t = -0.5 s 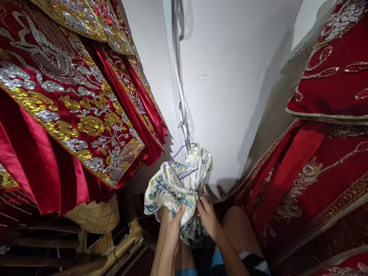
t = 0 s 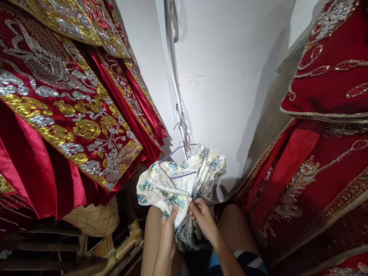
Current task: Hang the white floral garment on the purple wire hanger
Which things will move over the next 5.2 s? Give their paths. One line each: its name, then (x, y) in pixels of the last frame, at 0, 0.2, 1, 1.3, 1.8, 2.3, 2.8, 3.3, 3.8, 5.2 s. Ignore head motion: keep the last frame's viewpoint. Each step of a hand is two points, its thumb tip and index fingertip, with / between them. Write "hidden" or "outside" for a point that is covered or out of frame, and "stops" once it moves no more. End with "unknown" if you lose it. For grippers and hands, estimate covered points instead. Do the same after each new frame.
white floral garment: (183, 189) (181, 190) (180, 192) (178, 193) (186, 182) (186, 181) (179, 184) (186, 184) (192, 182) (207, 202)
right hand: (189, 202)/(191, 208) (189, 205)/(190, 211) (192, 208)/(193, 215) (193, 209)/(193, 218) (187, 214)/(187, 222) (190, 207)/(189, 215) (192, 159)/(189, 162) (187, 169)/(187, 173) (200, 197)/(200, 205) (198, 233)/(193, 232)

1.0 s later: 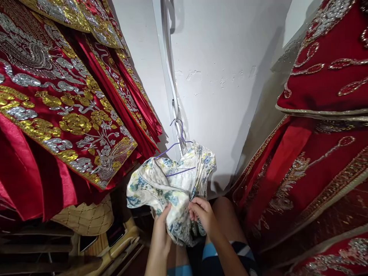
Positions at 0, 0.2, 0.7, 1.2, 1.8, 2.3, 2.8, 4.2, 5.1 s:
white floral garment: (176, 189) (175, 189) (182, 178) (182, 178) (175, 181) (183, 181) (189, 179) (203, 198) (187, 206)
right hand: (188, 204)/(189, 211) (189, 205)/(189, 213) (184, 210)/(183, 218) (186, 203)/(185, 211) (189, 155)/(186, 159) (183, 165)/(183, 170) (196, 193)/(196, 200) (194, 227)/(189, 227) (203, 190)/(204, 186)

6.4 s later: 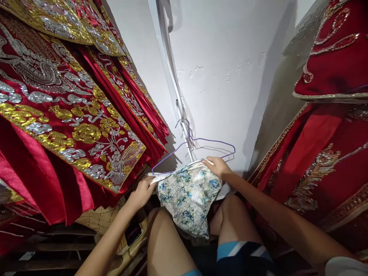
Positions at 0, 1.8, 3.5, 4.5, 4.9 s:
white floral garment: (187, 195) (201, 184) (185, 189) (184, 185) (186, 177)
purple wire hanger: (191, 150) (192, 144) (189, 148) (182, 148) (182, 148)
left hand: (158, 179)/(160, 184) (160, 166)/(161, 170) (183, 208)/(187, 195) (169, 208)/(160, 205) (200, 213)/(199, 210)

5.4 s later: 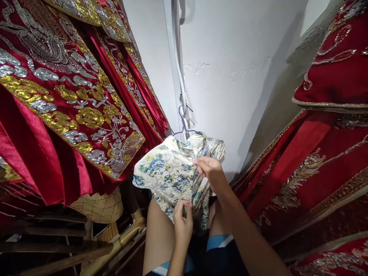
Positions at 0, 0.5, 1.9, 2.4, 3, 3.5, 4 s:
white floral garment: (177, 176) (183, 176) (221, 191) (212, 217) (182, 191) (193, 188) (188, 185)
purple wire hanger: (185, 135) (185, 135) (185, 135) (185, 135) (188, 144) (199, 138) (195, 140)
left hand: (190, 203)/(191, 208) (177, 172)/(176, 163) (217, 195)/(220, 197) (197, 210)/(190, 214) (150, 182)/(152, 185) (167, 165)/(161, 174) (165, 150)/(165, 149)
right hand: (194, 161)/(196, 167) (185, 155)/(184, 159) unknown

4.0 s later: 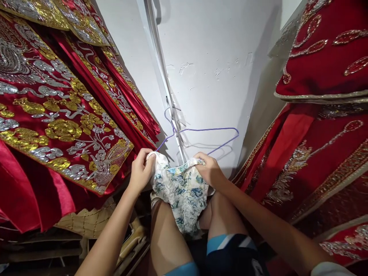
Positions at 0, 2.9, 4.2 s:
white floral garment: (182, 190) (180, 190) (177, 182)
purple wire hanger: (185, 143) (179, 151) (176, 143)
left hand: (155, 156)/(156, 154) (169, 207)/(159, 197) (183, 195)/(183, 197)
right hand: (198, 164)/(197, 160) (237, 167)/(233, 166) (182, 155)/(182, 166)

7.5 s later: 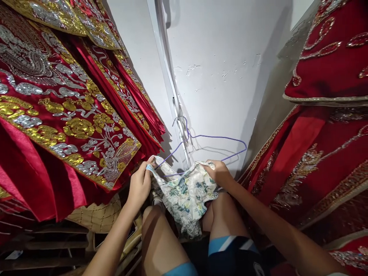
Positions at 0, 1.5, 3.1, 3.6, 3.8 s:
white floral garment: (186, 195) (193, 185) (183, 188) (184, 185) (188, 185)
purple wire hanger: (194, 149) (186, 146) (185, 148) (187, 152) (188, 151)
left hand: (151, 167)/(156, 165) (160, 153)/(160, 160) unknown
right hand: (204, 165)/(211, 170) (228, 152)/(218, 157) (200, 198)/(202, 201) (198, 196)/(202, 208) (199, 199)/(204, 209)

